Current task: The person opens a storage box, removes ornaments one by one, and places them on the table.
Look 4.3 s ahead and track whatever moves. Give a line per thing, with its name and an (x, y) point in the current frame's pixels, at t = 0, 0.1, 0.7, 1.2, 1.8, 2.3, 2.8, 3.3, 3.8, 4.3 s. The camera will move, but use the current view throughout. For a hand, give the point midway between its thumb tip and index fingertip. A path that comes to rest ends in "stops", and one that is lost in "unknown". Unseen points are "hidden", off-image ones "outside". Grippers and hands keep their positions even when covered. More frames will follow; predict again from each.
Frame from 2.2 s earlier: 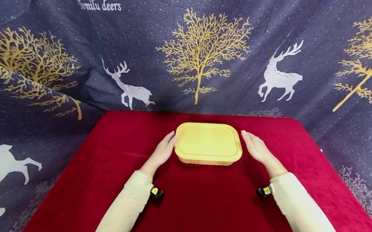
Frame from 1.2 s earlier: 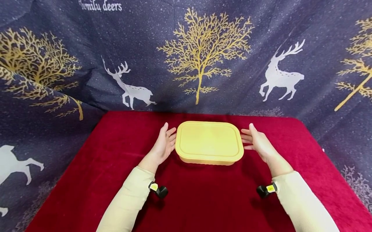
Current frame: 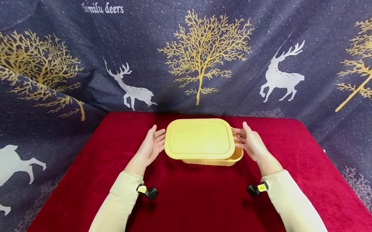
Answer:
yellow plastic lid: (199, 138) (198, 138) (188, 138) (181, 140) (170, 141) (163, 141) (153, 143) (144, 144) (139, 147) (139, 150)
left hand: (160, 128) (159, 128) (148, 129) (140, 130) (130, 133) (124, 134) (116, 136) (112, 137) (108, 140) (110, 142)
right hand: (237, 125) (236, 126) (226, 126) (219, 127) (208, 129) (199, 130) (188, 131) (177, 133) (161, 141) (155, 148)

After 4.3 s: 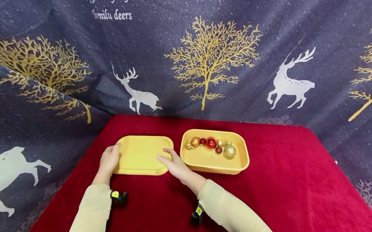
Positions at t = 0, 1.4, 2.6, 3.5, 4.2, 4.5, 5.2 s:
left hand: (115, 145) (144, 141) (180, 144) stops
right hand: (159, 153) (172, 153) (213, 151) (223, 148) (225, 149) stops

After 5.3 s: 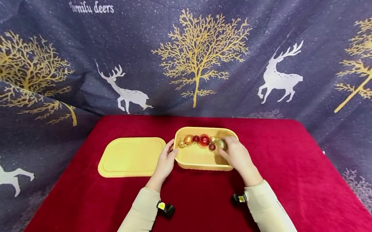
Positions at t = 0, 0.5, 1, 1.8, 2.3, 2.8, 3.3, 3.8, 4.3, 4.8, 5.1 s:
large glittery gold ornament: (221, 145) (224, 143) (226, 141) (235, 141) (240, 140) (249, 142) (256, 144) (260, 147) (260, 151) stops
right hand: (220, 144) (222, 141) (224, 139) (235, 141) (241, 140) (250, 141) (255, 144) (261, 147) (261, 151) (260, 149) (259, 147)

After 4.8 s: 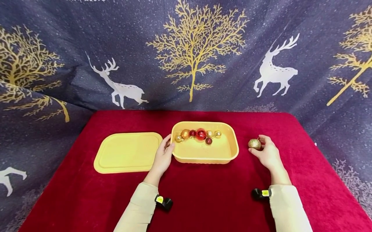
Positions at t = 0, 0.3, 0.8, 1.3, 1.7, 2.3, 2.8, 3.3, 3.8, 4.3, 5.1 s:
large shiny red ornament: (201, 134) (201, 134) (201, 134) (201, 134) (201, 134) (201, 134) (201, 134) (200, 137) (202, 138) (204, 135) (213, 136)
right hand: (255, 143) (255, 141) (248, 137) (233, 135) (222, 134) (207, 133) (202, 133) (199, 139) (200, 138) (201, 135) (211, 135)

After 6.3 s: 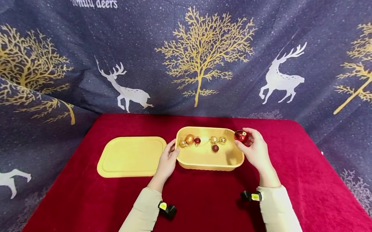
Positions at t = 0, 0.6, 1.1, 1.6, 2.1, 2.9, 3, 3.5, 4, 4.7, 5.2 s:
large shiny red ornament: (242, 137) (252, 136) (263, 136) (272, 138) (276, 142) (275, 149) (276, 150) (278, 149) (276, 143) stops
right hand: (240, 136) (252, 134) (262, 135) (271, 137) (277, 141) (275, 149) (274, 150) (275, 146) (273, 142) (262, 138) (252, 137)

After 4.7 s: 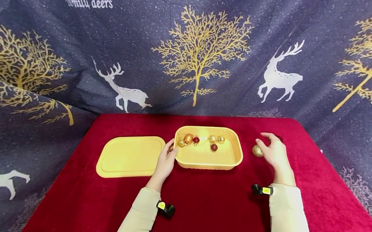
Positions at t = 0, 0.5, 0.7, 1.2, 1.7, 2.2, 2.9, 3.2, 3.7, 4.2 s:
right hand: (260, 136) (251, 136) (243, 137) (226, 137) (210, 138) (198, 139) (187, 141) (184, 142) (185, 143) (189, 146)

